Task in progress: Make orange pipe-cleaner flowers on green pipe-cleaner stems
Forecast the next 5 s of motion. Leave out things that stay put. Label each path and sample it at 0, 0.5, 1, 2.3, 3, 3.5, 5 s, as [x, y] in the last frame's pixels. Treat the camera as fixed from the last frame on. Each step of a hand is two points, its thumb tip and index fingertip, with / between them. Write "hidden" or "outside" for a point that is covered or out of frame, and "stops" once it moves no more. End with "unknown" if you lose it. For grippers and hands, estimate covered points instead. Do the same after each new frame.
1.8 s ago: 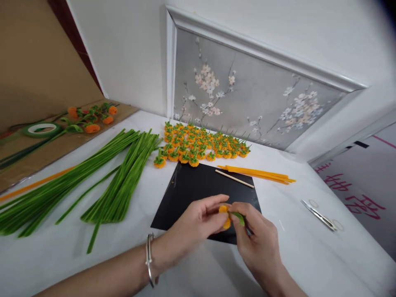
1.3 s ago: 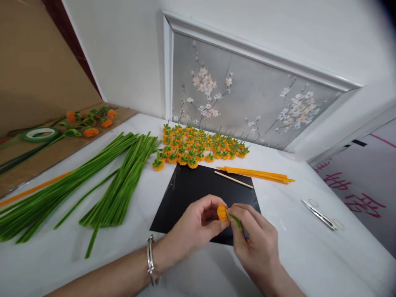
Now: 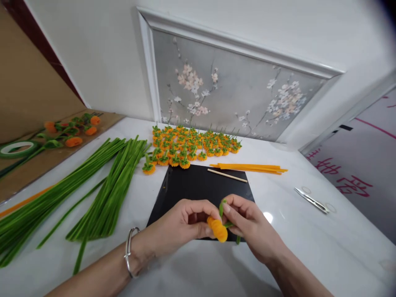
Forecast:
orange pipe-cleaner flower with green stem: [218, 229] [216, 226] [215, 206] [214, 210] [212, 216] [209, 210] [212, 212]
left hand: [222, 232]/[222, 229] [219, 227]/[217, 226] [218, 210]/[215, 204] [210, 209]/[216, 208] [213, 215]/[214, 219] [211, 204]/[213, 200] [217, 220]/[220, 210]
right hand: [222, 202]/[223, 216] [225, 199]/[232, 219] [226, 204]/[222, 204] [219, 208]/[212, 206] [218, 211]/[211, 209] [221, 208]/[214, 199] [225, 216]/[211, 214]

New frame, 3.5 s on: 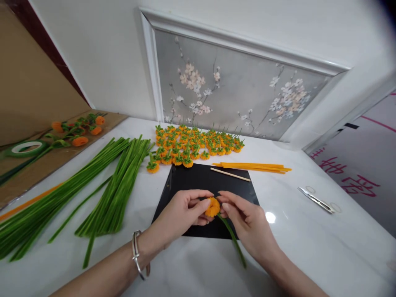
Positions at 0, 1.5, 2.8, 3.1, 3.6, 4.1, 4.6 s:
orange pipe-cleaner flower with green stem: [212, 207] [215, 209] [222, 206] [219, 210] [219, 204] [219, 204] [213, 196]
left hand: [214, 201]/[216, 198] [220, 218]/[223, 207] [217, 204]/[217, 193] [219, 202]/[221, 203] [221, 206]/[224, 204] [221, 209]/[223, 203] [214, 199]/[214, 190]
right hand: [224, 206]/[217, 197] [228, 213]/[215, 211] [224, 213]/[223, 201] [223, 213]/[219, 205] [225, 210]/[222, 206] [222, 204]/[220, 204] [239, 196]/[235, 185]

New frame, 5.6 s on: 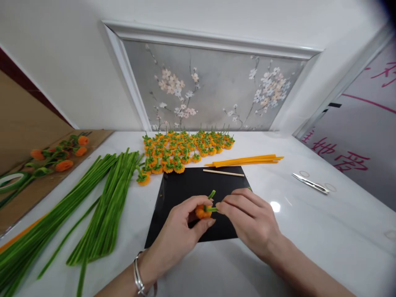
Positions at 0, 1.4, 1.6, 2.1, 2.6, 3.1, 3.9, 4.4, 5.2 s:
orange pipe-cleaner flower with green stem: [204, 211] [206, 215] [207, 214] [207, 212] [208, 223] [208, 216] [205, 210] stops
left hand: [213, 216]/[214, 205] [202, 207]/[210, 210] [202, 207]/[210, 210] [203, 209]/[210, 215] [207, 215]/[211, 222] [204, 210]/[211, 216] [202, 206]/[203, 210] [208, 212]/[210, 205] [204, 207]/[209, 214]
right hand: [227, 208]/[214, 208] [210, 222]/[211, 227] [208, 216]/[213, 220] [207, 214]/[210, 211] [214, 215]/[210, 221] [215, 211]/[214, 215] [214, 210]/[217, 209] [217, 217]/[211, 211] [207, 215]/[210, 216]

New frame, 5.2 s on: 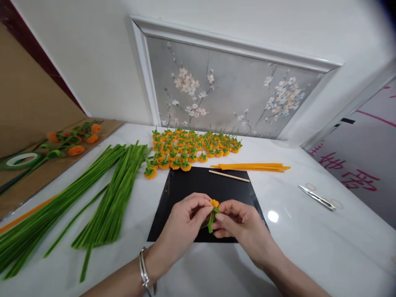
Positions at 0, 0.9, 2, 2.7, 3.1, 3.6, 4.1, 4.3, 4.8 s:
orange pipe-cleaner flower with green stem: [213, 208] [211, 223] [215, 217] [216, 217] [216, 221] [212, 214] [215, 214] stops
left hand: [210, 206]/[215, 213] [211, 214]/[214, 225] [218, 209]/[217, 217] [219, 206]/[217, 215] [221, 213]/[220, 210] [211, 213]/[217, 212] [218, 215]/[215, 217] [219, 214]/[215, 216] [220, 208]/[215, 214]
right hand: [214, 214]/[215, 216] [221, 218]/[213, 225] [223, 212]/[217, 221] [226, 210]/[219, 219] [227, 209]/[218, 212] [219, 228]/[217, 233] [216, 216]/[221, 219] [215, 218]/[219, 217] [222, 217]/[215, 216]

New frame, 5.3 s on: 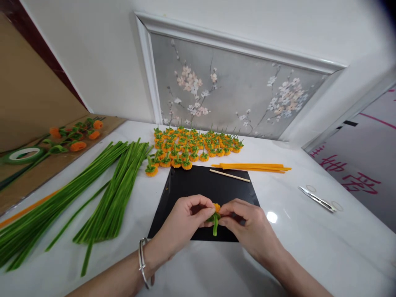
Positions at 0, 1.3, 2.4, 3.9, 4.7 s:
left hand: [220, 209]/[217, 214] [217, 211]/[214, 216] [216, 203]/[217, 209] [211, 211]/[216, 213] [214, 212]/[218, 214]
right hand: [222, 218]/[218, 219] [226, 220]/[216, 222] [232, 202]/[229, 205] [227, 214]/[218, 216] [226, 202]/[222, 211]

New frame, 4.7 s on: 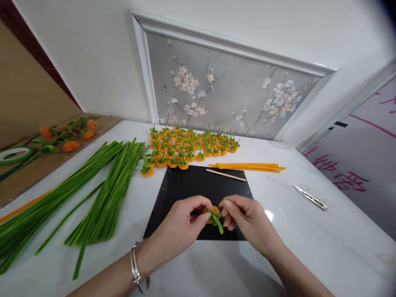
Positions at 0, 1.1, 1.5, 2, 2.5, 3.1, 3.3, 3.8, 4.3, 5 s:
orange pipe-cleaner flower with green stem: [213, 215] [212, 208] [213, 216] [213, 214] [216, 216] [216, 225] [218, 228] [218, 231] [219, 220] [220, 219]
left hand: [210, 212]/[215, 213] [206, 209]/[211, 210] [210, 214]/[215, 217] [212, 207]/[211, 210] [216, 213]/[218, 212] [220, 219]/[221, 218] [224, 221]/[221, 220] [220, 223]/[220, 225] [218, 217]/[215, 218] [227, 224]/[224, 216]
right hand: [222, 202]/[218, 211] [220, 209]/[218, 219] [222, 214]/[218, 227] [230, 207]/[221, 211] [227, 211]/[220, 218] [230, 217]/[220, 230] [229, 218]/[224, 235] [229, 220]/[226, 231] [229, 219]/[227, 224] [230, 213]/[221, 220]

